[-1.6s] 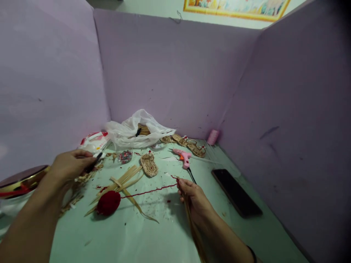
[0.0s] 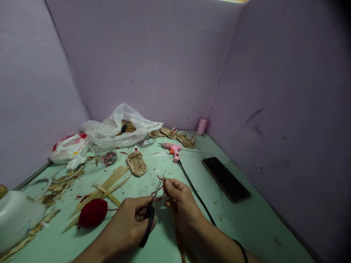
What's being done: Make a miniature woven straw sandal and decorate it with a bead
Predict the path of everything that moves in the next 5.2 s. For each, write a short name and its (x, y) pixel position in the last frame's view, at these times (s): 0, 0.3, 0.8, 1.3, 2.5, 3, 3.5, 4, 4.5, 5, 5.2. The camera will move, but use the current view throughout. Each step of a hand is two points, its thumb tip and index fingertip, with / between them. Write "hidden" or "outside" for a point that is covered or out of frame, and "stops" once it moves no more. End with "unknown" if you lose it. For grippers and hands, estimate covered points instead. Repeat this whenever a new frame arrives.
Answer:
black-handled scissors: (152, 206) (155, 208) (155, 210) (149, 207) (156, 208) (154, 225) (159, 214) (161, 215) (94, 201) (31, 121) (55, 128)
straw strands tied with red yarn: (179, 234) (175, 237) (173, 240) (180, 234) (173, 238) (177, 221) (167, 253) (169, 257) (177, 230) (173, 219) (174, 216)
left hand: (159, 222)/(160, 220) (164, 224)/(165, 218) (161, 230)/(164, 219) (155, 227)/(161, 204) (159, 228)/(162, 226) (161, 238)/(165, 223) (165, 231)/(165, 221) (170, 236)/(169, 228) (102, 211)/(97, 198) (51, 133)/(35, 122) (66, 136)/(49, 131)
right hand: (163, 182)/(166, 190) (159, 187)/(162, 195) (160, 187)/(161, 195) (163, 181)/(166, 188) (161, 186)/(164, 194) (169, 174)/(171, 175) (161, 186)/(166, 187) (163, 188)/(167, 189) (169, 178)/(173, 180) (165, 182)/(169, 182) (165, 182)/(168, 183)

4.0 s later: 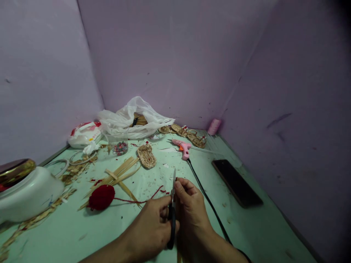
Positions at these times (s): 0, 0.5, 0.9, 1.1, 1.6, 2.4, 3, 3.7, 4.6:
black-handled scissors: (173, 207) (109, 185) (58, 105) (76, 114) (82, 130) (91, 155) stops
red yarn ball: (102, 197) (106, 194) hidden hidden hidden (71, 168) stops
straw strands tied with red yarn: (179, 248) (186, 224) (182, 213) (183, 211) (183, 216) (182, 218) (180, 211) (159, 220) (163, 214)
bunch of loose straw strips: (117, 175) (117, 175) (117, 175) (117, 175) (117, 175) (117, 174) (113, 171) (104, 182) (104, 182)
left hand: (179, 229)/(179, 221) (114, 196)/(110, 183) (73, 117)/(60, 105) (84, 122)/(69, 116) unknown
right hand: (175, 182)/(177, 184) (180, 173)/(183, 176) (177, 177)/(179, 178) (177, 177)/(178, 179) (173, 177)/(172, 180) (171, 177)/(172, 180) (174, 174)/(174, 178) (173, 179)/(174, 183) (166, 183)/(167, 191)

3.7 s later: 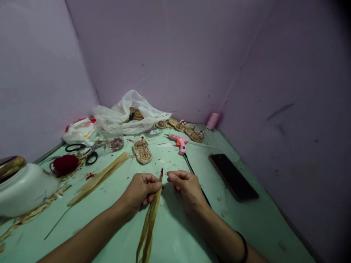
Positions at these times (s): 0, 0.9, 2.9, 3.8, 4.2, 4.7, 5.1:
straw strands tied with red yarn: (151, 214) (155, 209) (155, 197) (153, 205) (159, 204) (157, 202) (155, 206)
pink hot glue gun: (180, 142) (180, 142) (188, 134) (188, 137) stops
left hand: (165, 183)/(159, 188) (162, 186)/(156, 188) (165, 178)/(159, 191) (159, 175)/(156, 184) (163, 179)/(160, 181) (164, 183)/(159, 186) (162, 182)/(158, 185)
right hand: (166, 175)/(168, 178) (159, 178)/(161, 186) (188, 139)/(191, 141) unknown

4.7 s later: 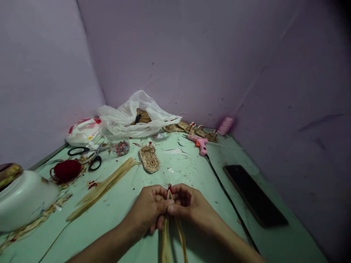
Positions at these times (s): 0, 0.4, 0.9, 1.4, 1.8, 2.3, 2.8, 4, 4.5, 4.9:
straw strands tied with red yarn: (169, 226) (167, 232) (168, 236) (180, 236) (175, 233) (180, 228) (183, 232) (163, 236) (171, 231) (162, 234)
left hand: (177, 201)/(170, 203) (176, 201)/(169, 203) (175, 197)/(172, 208) (179, 218)/(172, 222) (175, 215)/(170, 226) (167, 215)/(169, 209) (178, 211)/(174, 216) (171, 203)/(166, 211) (179, 202)/(167, 207) (176, 213)/(168, 216)
right hand: (165, 213)/(170, 195) (170, 203)/(171, 197) (172, 194)/(173, 199) (174, 196)/(177, 191) (173, 204)/(177, 193) (177, 218)/(173, 209) (186, 230)/(176, 228) (169, 228)/(167, 236) (172, 203)/(175, 199) (171, 210)/(178, 218)

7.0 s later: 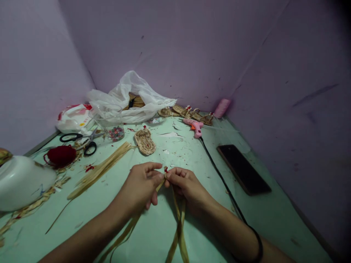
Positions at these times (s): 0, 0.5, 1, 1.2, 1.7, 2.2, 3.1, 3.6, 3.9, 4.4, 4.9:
straw strands tied with red yarn: (173, 200) (180, 205) (161, 180) (154, 196) (159, 195) (159, 203) (171, 196) (154, 204) (155, 204) (162, 204) (163, 205)
left hand: (166, 175)/(166, 175) (167, 186)/(162, 194) (162, 178)/(159, 183) (162, 177)/(158, 184) (168, 173)/(162, 180) (167, 181)/(164, 189) (168, 182)/(166, 189) (164, 180)/(164, 186) (164, 179)/(164, 183) (165, 176)/(162, 180) (168, 179)/(166, 186)
right hand: (166, 175)/(169, 181) (162, 185)/(165, 187) (165, 186)/(161, 190) (168, 194)/(162, 193) (169, 173)/(169, 176) (166, 179)/(170, 183) (163, 177)/(166, 183) (167, 178)/(165, 181) (167, 181)/(167, 187) (169, 171)/(170, 176) (169, 177)/(172, 180)

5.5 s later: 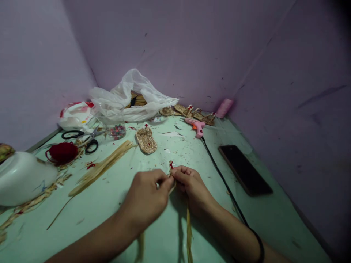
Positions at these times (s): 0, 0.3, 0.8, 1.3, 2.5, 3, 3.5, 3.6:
straw strands tied with red yarn: (177, 191) (174, 204) (174, 203) (163, 191) (162, 202) (162, 202) (163, 203) (161, 200)
left hand: (171, 182)/(172, 190) (169, 177)/(167, 187) (167, 182)/(166, 187) (164, 176)/(162, 181) (164, 171)/(159, 177) (165, 171)/(159, 177) (167, 179)/(164, 184) (166, 177)/(163, 186)
right hand: (169, 172)/(172, 177) (164, 176)/(167, 180) (165, 178)/(166, 181) (168, 183)/(166, 190) (173, 169)/(170, 169) (176, 173)/(173, 165) (166, 178)/(172, 182) (169, 175)/(172, 180)

